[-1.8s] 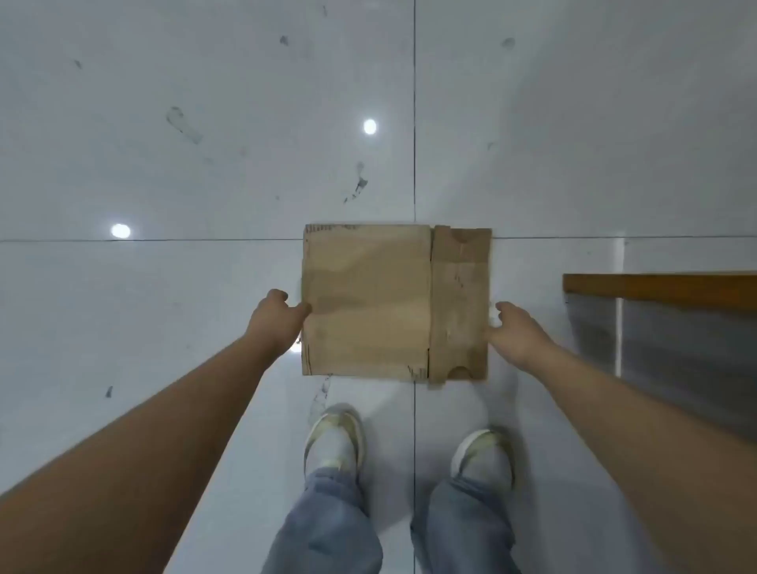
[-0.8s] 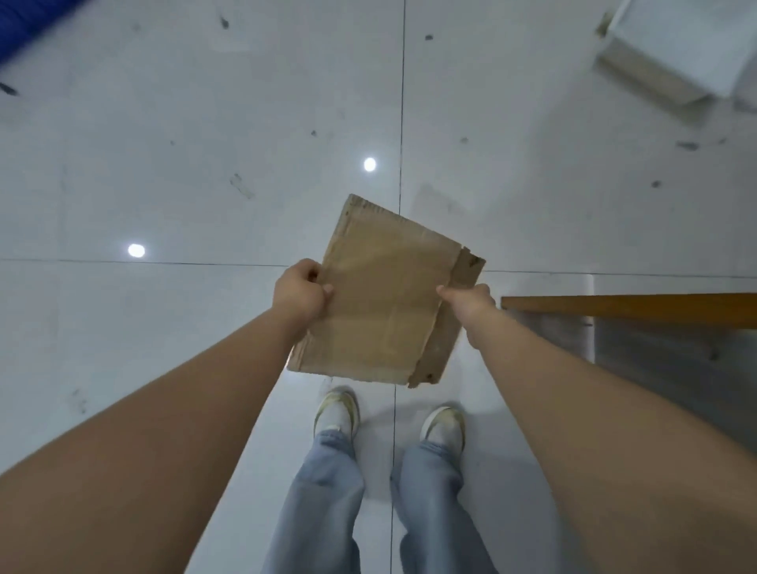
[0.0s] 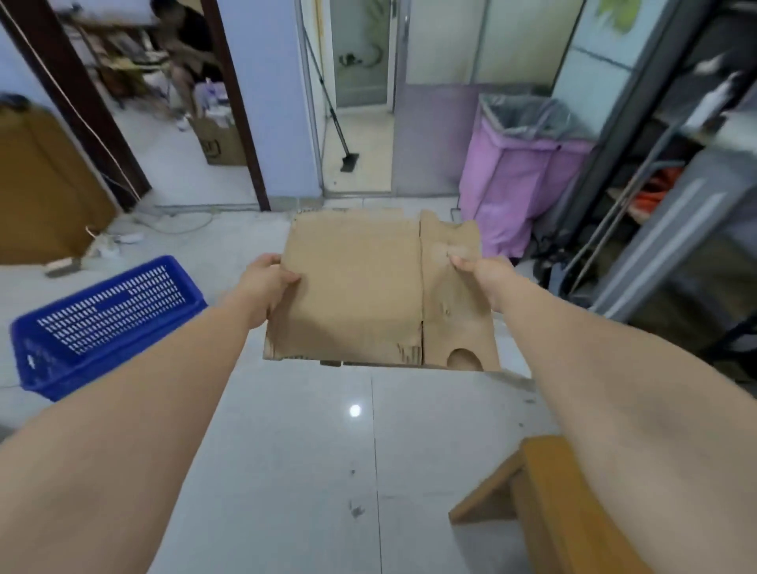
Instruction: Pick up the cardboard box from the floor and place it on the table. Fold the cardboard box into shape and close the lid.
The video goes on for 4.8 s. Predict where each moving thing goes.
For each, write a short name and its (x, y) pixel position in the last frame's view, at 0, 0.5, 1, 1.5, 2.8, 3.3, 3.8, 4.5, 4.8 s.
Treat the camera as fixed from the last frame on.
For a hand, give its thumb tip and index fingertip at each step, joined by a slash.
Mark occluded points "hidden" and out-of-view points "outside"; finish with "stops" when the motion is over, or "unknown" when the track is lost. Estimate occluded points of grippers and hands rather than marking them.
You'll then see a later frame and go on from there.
brown cardboard box: (381, 289) (736, 48) hidden hidden hidden hidden hidden hidden hidden
left hand: (296, 275)/(294, 264) outside unknown
right hand: (447, 257)/(462, 265) outside unknown

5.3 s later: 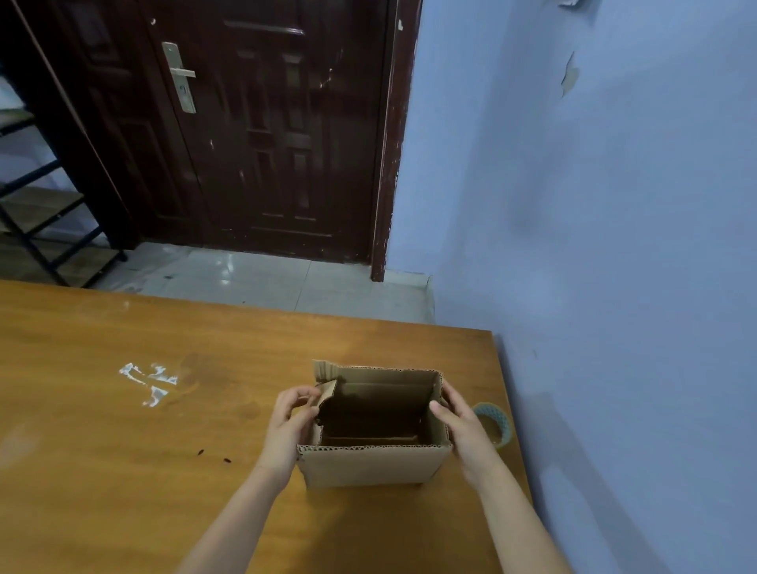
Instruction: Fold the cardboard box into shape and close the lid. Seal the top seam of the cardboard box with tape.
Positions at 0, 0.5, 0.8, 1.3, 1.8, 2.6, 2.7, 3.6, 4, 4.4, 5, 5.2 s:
brown cardboard box: (374, 428) (368, 426) (372, 427) (374, 431) (374, 439) (370, 462) (364, 468) (356, 451) stops
left hand: (312, 408)/(324, 400) (302, 396)/(326, 390) (313, 400)/(334, 397) (316, 442)/(340, 404) (327, 405)/(328, 423) (321, 413)/(329, 404) (312, 420)/(320, 413) (325, 421)/(327, 391) (359, 432)/(353, 403) stops
right hand: (426, 406)/(431, 377) (421, 390)/(431, 376) (420, 392)/(432, 376) (420, 395)/(429, 378) (430, 399)/(426, 395) (411, 435)/(420, 409) (402, 443)/(409, 419) (397, 421)/(405, 400) (399, 420)/(404, 401) (429, 415)/(434, 404) (465, 427)/(467, 407) (471, 419)/(464, 411)

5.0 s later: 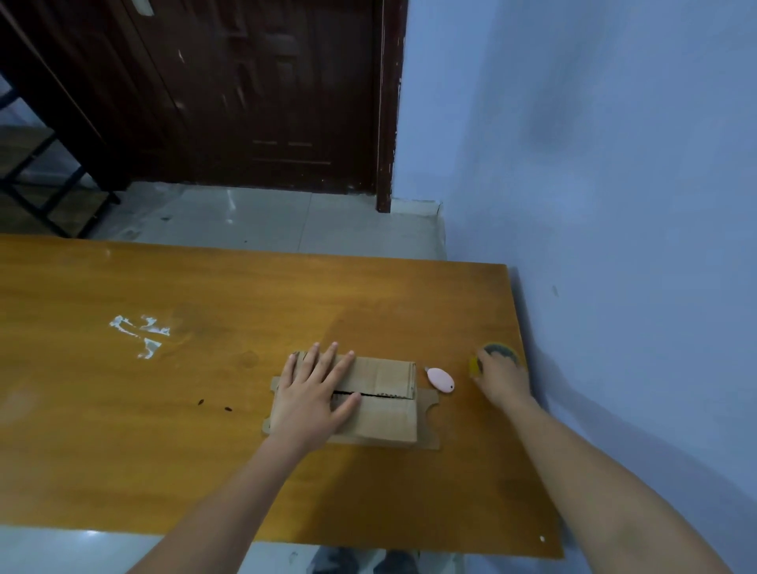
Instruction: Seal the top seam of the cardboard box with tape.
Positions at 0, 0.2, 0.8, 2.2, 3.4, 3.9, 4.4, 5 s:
brown cardboard box: (352, 400) (352, 401) (351, 403) (339, 435) (353, 415) (353, 407) stops
yellow tape roll: (496, 360) (495, 361) (471, 348) (375, 355) (444, 401) (430, 400) (416, 395) (458, 395)
left hand: (358, 391)/(349, 348) (357, 391)/(349, 349) (358, 391)/(349, 347) (310, 328)/(314, 343) (315, 375)/(317, 393) (303, 371)/(316, 383) (292, 367)/(303, 377) (290, 367)/(297, 378)
right hand: (473, 370)/(476, 350) (480, 362)/(472, 353) (472, 318)/(476, 328) (396, 324)/(386, 336) (413, 379)/(435, 388) (394, 373)/(421, 380) (415, 375)/(425, 385) (435, 361)/(470, 377)

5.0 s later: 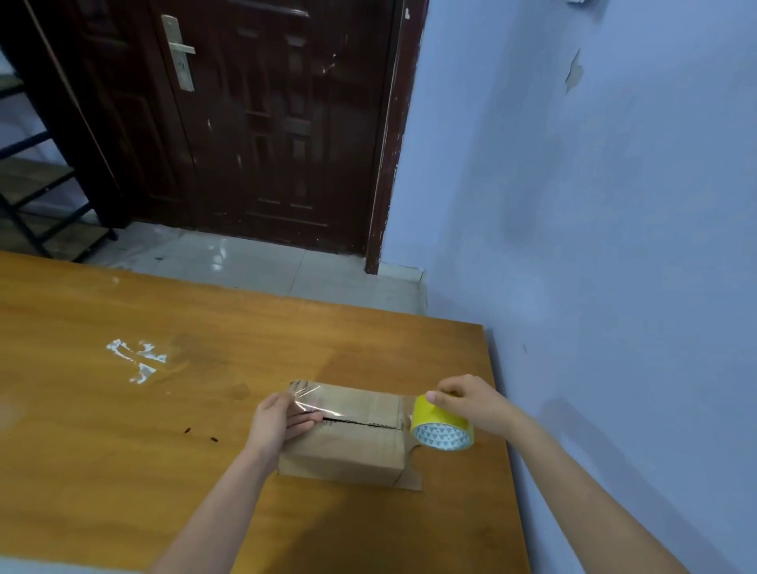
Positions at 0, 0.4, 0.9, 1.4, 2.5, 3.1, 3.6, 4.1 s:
yellow tape roll: (442, 423) (424, 423) (444, 425) (442, 433) (428, 433) (424, 433) stops
left hand: (290, 393)/(296, 403) (275, 394)/(281, 400) (280, 399)/(293, 403) (273, 399)/(268, 404) (271, 403)/(266, 408) (264, 396)/(271, 405) (261, 391)/(260, 416) (267, 402)/(268, 424)
right hand: (424, 392)/(453, 409) (410, 401)/(427, 413) (418, 404)/(451, 411) (417, 397)/(445, 421) (403, 402)/(428, 425) stops

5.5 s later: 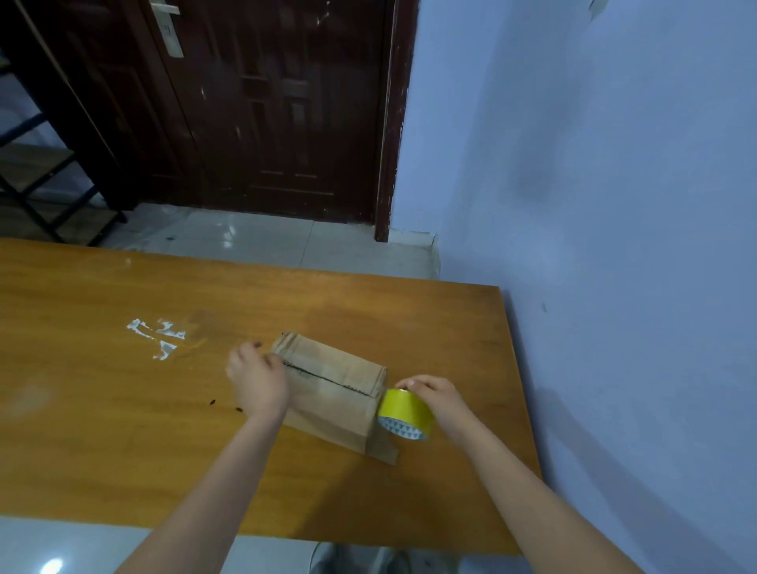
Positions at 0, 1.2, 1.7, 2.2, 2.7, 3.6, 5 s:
brown cardboard box: (329, 392) (319, 395) (313, 385) (315, 385) stops
yellow tape roll: (406, 414) (399, 439) (383, 441) (381, 441) (389, 454) (393, 462) (393, 459)
small pink oval cutter: hidden (452, 391) (452, 391) (452, 391) (452, 391) (452, 391) (413, 390)
left hand: (267, 357)/(261, 347) (366, 393)/(354, 369) (347, 397)/(344, 380) (346, 394)/(338, 374) (345, 398)/(340, 386) (386, 442)/(345, 388) (393, 443)/(340, 384)
right hand: (409, 385)/(395, 390) (389, 423)/(396, 436) (382, 440)/(385, 443) (373, 435)/(385, 446) (375, 437)/(391, 450) (382, 431)/(376, 452) (405, 396)/(402, 386)

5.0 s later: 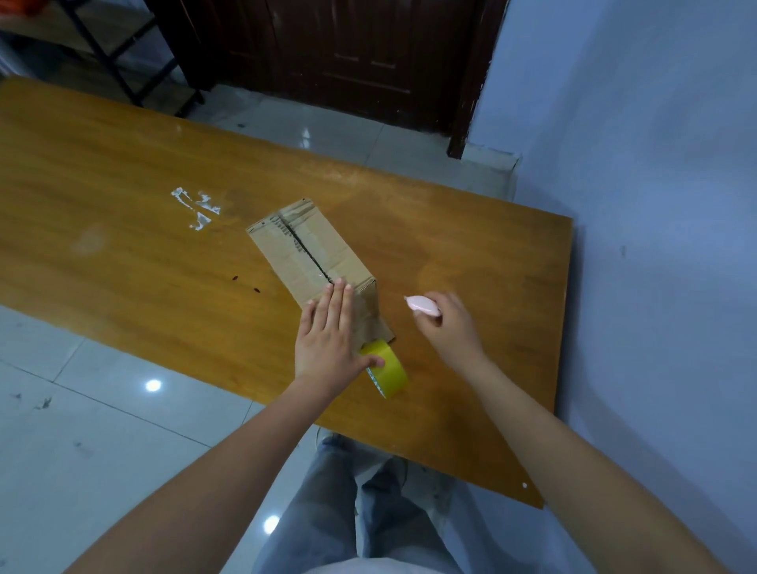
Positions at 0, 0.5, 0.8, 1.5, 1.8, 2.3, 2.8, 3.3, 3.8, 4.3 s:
small pink oval cutter: (423, 305) (382, 323) (382, 322) (435, 320) (438, 332) stops
left hand: (390, 353)/(341, 280) (388, 352)/(342, 280) (386, 351)/(342, 280) (389, 352)/(339, 280) (389, 352)/(341, 280) (388, 353)/(342, 281) (357, 312)/(348, 297) (352, 308)/(344, 301) (355, 314)/(347, 291) (356, 323)/(344, 294)
right hand: (415, 311)/(416, 301) (374, 332)/(378, 315) (374, 330)/(379, 314) (429, 327)/(439, 313) (439, 338)/(448, 324) (365, 335)/(362, 327) (365, 338)/(364, 333) (371, 354)/(368, 349) (377, 346)/(373, 342) (386, 341)/(382, 338)

